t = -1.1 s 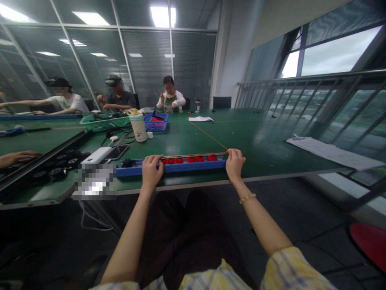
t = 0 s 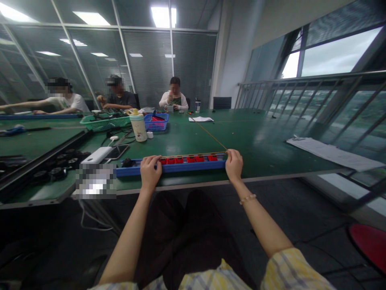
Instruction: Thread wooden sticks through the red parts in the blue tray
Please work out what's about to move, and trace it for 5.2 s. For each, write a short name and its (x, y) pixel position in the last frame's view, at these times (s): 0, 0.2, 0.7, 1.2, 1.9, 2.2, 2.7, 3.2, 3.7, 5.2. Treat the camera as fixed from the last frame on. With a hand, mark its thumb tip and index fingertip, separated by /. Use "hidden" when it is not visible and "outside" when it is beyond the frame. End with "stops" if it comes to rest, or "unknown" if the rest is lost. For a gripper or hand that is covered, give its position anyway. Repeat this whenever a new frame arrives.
thin wooden stick: (213, 137) (212, 138) (212, 138) (212, 138) (213, 138) (213, 136) (213, 140) (206, 139) (195, 154) (195, 153)
right hand: (229, 153)/(225, 152) (229, 153)/(225, 153) (229, 153)/(224, 153) (229, 153)/(225, 153) (230, 153)/(225, 153) (230, 153)/(226, 152) (229, 153)/(224, 153) (229, 153)/(225, 152) (221, 155)/(218, 154) (226, 153)/(224, 152)

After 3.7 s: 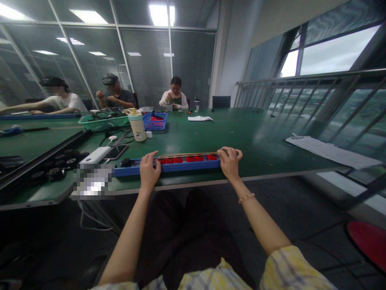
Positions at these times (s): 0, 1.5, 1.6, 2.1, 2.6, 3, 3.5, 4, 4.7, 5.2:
thin wooden stick: (194, 153) (194, 152) (195, 152) (194, 152) (195, 152) (195, 152) (199, 152) (199, 152) (209, 151) (216, 148)
right hand: (220, 154)/(217, 153) (225, 152)/(222, 151) (224, 152)/(222, 151) (223, 152)/(219, 150) (230, 150)/(230, 150) (228, 151)/(230, 150) (233, 150)/(236, 150) (230, 150)/(233, 148) (236, 150)/(237, 151) (244, 153)/(245, 153)

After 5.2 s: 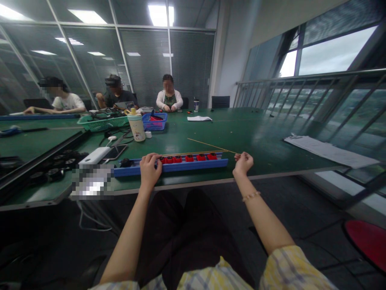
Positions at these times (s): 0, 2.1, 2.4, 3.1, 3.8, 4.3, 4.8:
thin wooden stick: (216, 147) hidden (225, 156) stops

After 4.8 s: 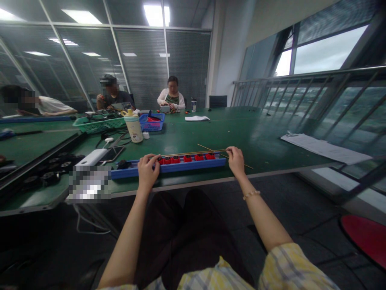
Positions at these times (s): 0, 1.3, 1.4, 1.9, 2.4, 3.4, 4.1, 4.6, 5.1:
thin wooden stick: (192, 152) (215, 141) (222, 137) (227, 121) (214, 133) (212, 152) (219, 153) (221, 155) (227, 157)
right hand: (228, 152)/(225, 151) (228, 151)/(226, 154) (229, 151)/(226, 154) (230, 150)/(228, 150) (227, 153)/(226, 155) (226, 158)/(227, 160) (227, 158)/(222, 156) (228, 159)/(222, 157) (235, 159)/(230, 159)

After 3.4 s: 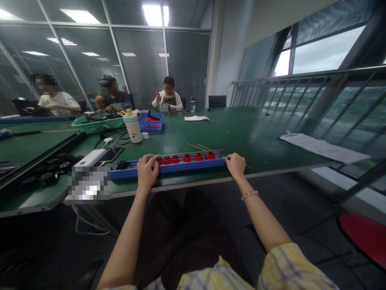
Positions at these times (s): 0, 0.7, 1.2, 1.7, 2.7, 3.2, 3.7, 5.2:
thin wooden stick: (212, 151) (218, 153) (220, 155) (226, 156) stops
thin wooden stick: (189, 153) (189, 153) (190, 153) (189, 153) (189, 153) (188, 154) (189, 153) (223, 151)
right hand: (226, 158)/(226, 160) (227, 158)/(221, 156) (227, 159)/(221, 157) (234, 159)/(229, 158) (220, 154)/(215, 153) (219, 155)/(213, 152) (219, 155)/(215, 152) (234, 154)/(232, 156)

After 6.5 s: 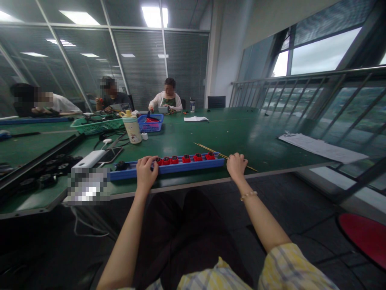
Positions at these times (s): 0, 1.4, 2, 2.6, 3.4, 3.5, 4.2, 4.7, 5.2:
thin wooden stick: (223, 156) (219, 154) (220, 155) (219, 155) (217, 153) (217, 153) (227, 129) (196, 149) (190, 151)
thin wooden stick: (223, 156) (219, 154) (220, 155) (219, 155) (217, 153) (217, 153) (229, 128) (198, 147) (191, 149)
thin wooden stick: (222, 155) (219, 154) (220, 155) (220, 155) (217, 153) (217, 153) (226, 129) (196, 151) (189, 154)
left hand: (156, 162)/(158, 158) (156, 162)/(158, 158) (156, 162)/(158, 158) (156, 162)/(159, 158) (156, 162)/(159, 158) (156, 162)/(159, 158) (155, 162)/(158, 158) (154, 163)/(151, 153) (152, 162)/(154, 155)
right hand: (230, 158)/(228, 159) (231, 158)/(227, 156) (235, 159)/(234, 159) (234, 160)/(234, 159) (230, 158)/(229, 159) (231, 158)/(229, 159) (236, 153)/(233, 150) (222, 155)/(217, 153) (217, 154)/(212, 153)

